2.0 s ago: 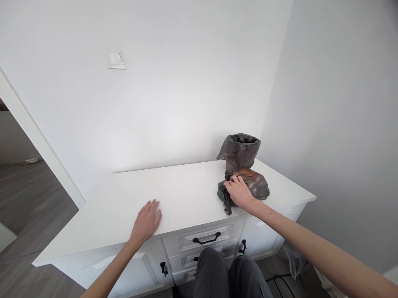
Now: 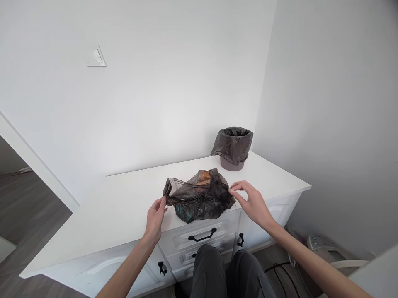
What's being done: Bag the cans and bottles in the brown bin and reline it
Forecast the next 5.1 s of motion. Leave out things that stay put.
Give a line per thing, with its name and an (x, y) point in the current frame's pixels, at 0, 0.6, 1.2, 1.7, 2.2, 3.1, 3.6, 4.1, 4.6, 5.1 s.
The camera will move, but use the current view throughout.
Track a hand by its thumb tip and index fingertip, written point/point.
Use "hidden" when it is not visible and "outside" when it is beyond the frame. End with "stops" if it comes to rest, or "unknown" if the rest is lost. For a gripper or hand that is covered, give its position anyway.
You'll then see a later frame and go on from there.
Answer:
loose black plastic trash bag: (200, 197) (202, 196) (199, 200) (201, 196) (209, 191) (193, 189) stops
clear bottle with teal cap: hidden hidden (192, 205) (192, 205) (202, 199) (112, 187) (110, 181) (107, 183) stops
left hand: (165, 195)/(169, 198) (176, 193)/(176, 193) (183, 226)/(190, 220) (180, 213)/(181, 207) (191, 203)/(186, 206) (109, 175)/(103, 178) (111, 166)/(101, 174) (114, 167)/(95, 168) (180, 210)/(185, 210) (180, 210)/(183, 199)
right hand: (231, 190)/(232, 194) (206, 210)/(193, 203) (209, 228)/(202, 229) (198, 225)/(195, 219) (225, 202)/(222, 196) (207, 195)/(204, 192) (207, 195)/(204, 192) (207, 195)/(204, 193) (206, 196)/(201, 194) (205, 198)/(201, 184)

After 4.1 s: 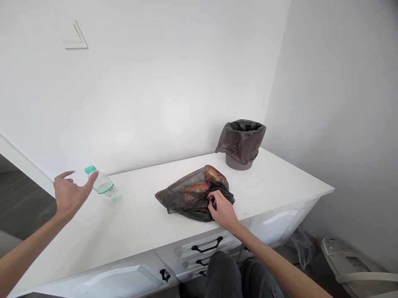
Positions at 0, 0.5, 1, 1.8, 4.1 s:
loose black plastic trash bag: (195, 195) (193, 192) (193, 191) (200, 192) (209, 196)
orange soda can: hidden hidden hidden (186, 200) (92, 215)
left hand: (101, 173)/(79, 174) (181, 227)/(187, 224) (181, 222)/(185, 208) (182, 213)/(181, 193) (57, 234)/(53, 245)
right hand: (212, 202)/(208, 199) (211, 203)/(206, 201) (211, 206)/(206, 188) (215, 201)/(209, 189) (199, 189)/(196, 179)

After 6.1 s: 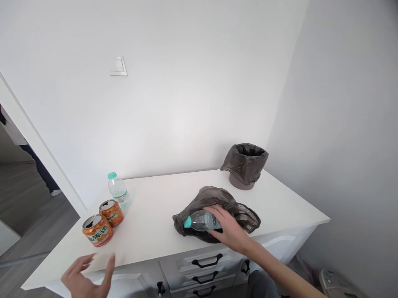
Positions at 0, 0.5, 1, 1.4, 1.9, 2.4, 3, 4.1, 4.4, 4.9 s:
loose black plastic trash bag: (215, 211) (215, 211) (216, 212) (216, 208) (218, 209) (219, 210) (217, 213) (183, 246) (184, 247) (191, 245)
clear bottle with teal cap: (203, 221) (201, 242) (120, 217) (129, 193) (130, 193) (126, 196) stops
left hand: (116, 255)/(98, 257) (206, 255)/(196, 224) (97, 212)/(112, 201) (134, 179)/(129, 176) (137, 179)/(128, 182) unknown
right hand: (212, 230)/(204, 210) (207, 259)/(202, 230) (208, 239)/(206, 217) (211, 221)/(209, 211) (212, 220)/(209, 208) (212, 220)/(209, 208) (208, 238)/(206, 213) (227, 213)/(222, 214) (209, 209)/(208, 209) (224, 206)/(223, 207)

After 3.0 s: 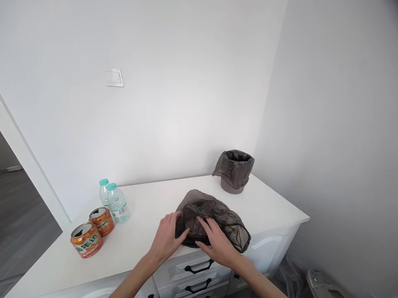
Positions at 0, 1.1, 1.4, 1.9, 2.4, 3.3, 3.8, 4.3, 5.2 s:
loose black plastic trash bag: (210, 219) (178, 253) (178, 254) (185, 251) (194, 236) (192, 234) (185, 227) (191, 225) (174, 236)
left hand: (185, 228)/(183, 217) (136, 230)/(132, 229) (131, 248)/(132, 246) (118, 243)/(129, 242) outside/(199, 238) (162, 244)/(166, 251) (185, 241)/(196, 223) (177, 215)/(181, 203) (180, 260)/(194, 254)
right hand: (201, 241)/(199, 217) (218, 215)/(213, 216) (202, 213)/(201, 214) (216, 209)/(215, 210) unknown

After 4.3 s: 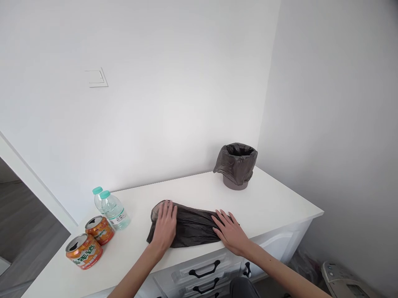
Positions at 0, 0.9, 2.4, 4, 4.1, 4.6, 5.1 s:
loose black plastic trash bag: (193, 226) (171, 242) (171, 240) (264, 203) (260, 203) stops
left hand: (175, 219)/(180, 206) (178, 271)/(193, 264) (170, 248)/(175, 231) (149, 241)/(151, 236) (150, 241)/(152, 236) (152, 241)/(153, 237) (151, 244)/(152, 240)
right hand: (215, 230)/(211, 217) (174, 215)/(173, 215) (173, 235)/(169, 227) (266, 191)/(267, 183) (256, 192)/(259, 184) (244, 202)/(247, 195) (246, 174)/(249, 159)

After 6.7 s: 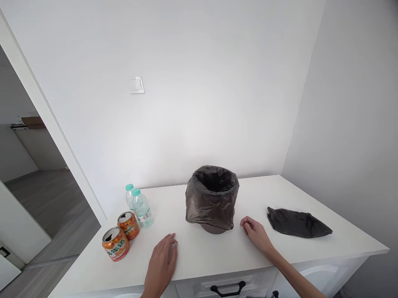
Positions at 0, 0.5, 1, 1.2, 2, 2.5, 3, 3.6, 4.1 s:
clear bottle with teal cap: (131, 198) (131, 198) (131, 198) (131, 198) (131, 198) (131, 198) (131, 198) (137, 207) (200, 154)
clear bottle with teal cap: (142, 209) (142, 209) (142, 209) (146, 209) (203, 176) (201, 184) hidden hidden hidden
left hand: (176, 247)/(177, 244) (169, 236)/(170, 229) (142, 197)/(143, 189) (150, 200)/(151, 192) (217, 168)/(213, 164) (217, 176)/(213, 175) (182, 189)/(188, 197) (133, 192)/(136, 189) (193, 142)/(185, 132)
right hand: (244, 224)/(241, 227) (247, 224)/(249, 231) (248, 224)/(248, 231) (248, 224)/(248, 231) (248, 221)/(246, 227) (247, 221)/(245, 227) (245, 226)/(244, 232) (244, 227)/(243, 233) (246, 224)/(243, 230)

